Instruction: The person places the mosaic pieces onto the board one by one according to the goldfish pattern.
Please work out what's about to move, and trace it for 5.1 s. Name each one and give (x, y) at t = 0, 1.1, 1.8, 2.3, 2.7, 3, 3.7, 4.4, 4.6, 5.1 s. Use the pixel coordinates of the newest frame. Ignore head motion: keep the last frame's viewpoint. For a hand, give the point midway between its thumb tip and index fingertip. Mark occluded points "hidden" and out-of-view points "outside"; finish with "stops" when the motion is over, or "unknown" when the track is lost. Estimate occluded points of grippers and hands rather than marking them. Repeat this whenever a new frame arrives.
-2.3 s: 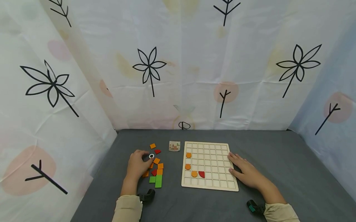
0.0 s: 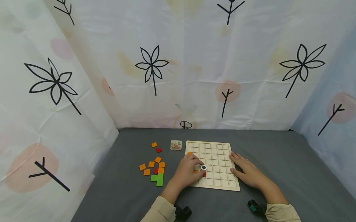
orange square tile: (158, 160) (158, 160) (158, 160) (158, 160) (158, 160) (158, 160) (158, 160) (158, 158) (160, 158) (180, 155)
left hand: (205, 169) (204, 168) (185, 156) (162, 153) (153, 157) (154, 159) (157, 161) (157, 160) (159, 160) (179, 157)

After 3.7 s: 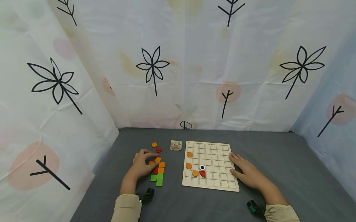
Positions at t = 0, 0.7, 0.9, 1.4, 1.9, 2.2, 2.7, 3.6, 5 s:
orange square tile: (158, 160) (158, 158) (160, 158) (180, 155) (200, 156) (203, 160) stops
left hand: (157, 161) (157, 160) (159, 160) (179, 157) (200, 158) (204, 161) (202, 161) (202, 161) (161, 148)

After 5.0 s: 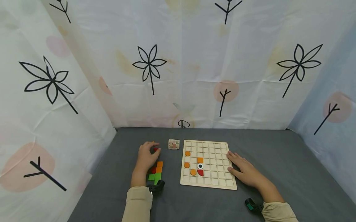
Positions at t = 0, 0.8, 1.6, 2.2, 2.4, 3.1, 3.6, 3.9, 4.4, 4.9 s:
red quarter-circle tile: (156, 149) (158, 150) (158, 151) (158, 150) (158, 150) (180, 147) (196, 151) (199, 152) stops
left hand: (159, 148) (156, 151) (158, 153) (157, 152) (156, 152) (180, 150) (195, 153) (199, 155) stops

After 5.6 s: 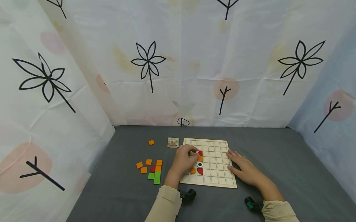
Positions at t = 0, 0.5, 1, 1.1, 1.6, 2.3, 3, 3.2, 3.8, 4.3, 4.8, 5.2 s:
orange square tile: (140, 165) (140, 165) (140, 165) (140, 165) (140, 165) (140, 165) (140, 166) (140, 166) (140, 165) (140, 164) (142, 160) (172, 155)
left hand: (198, 153) (181, 151) (145, 156) (139, 159) (137, 164) (138, 168) (138, 168) (138, 168) (137, 167) (137, 166) (140, 163) (170, 158)

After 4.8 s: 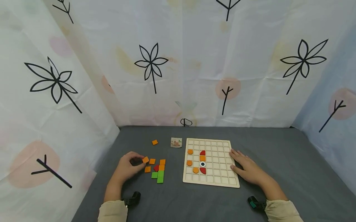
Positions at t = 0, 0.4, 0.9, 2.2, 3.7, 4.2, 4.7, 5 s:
orange square tile: (146, 160) (175, 155) (205, 156) (209, 159) stops
left hand: (144, 162) (173, 157) (204, 158) (208, 159) (177, 154) (154, 160) (149, 163) (150, 163)

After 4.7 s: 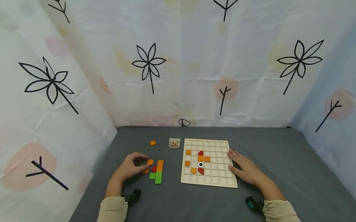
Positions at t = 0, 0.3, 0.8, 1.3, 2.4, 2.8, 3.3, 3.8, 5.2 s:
orange square tile: (150, 162) (150, 162) (150, 162) (150, 162) (152, 160) (168, 156) (196, 157) (201, 158) (204, 162)
left hand: (147, 163) (148, 164) (148, 163) (148, 163) (151, 162) (167, 158) (194, 159) (205, 160) (204, 164)

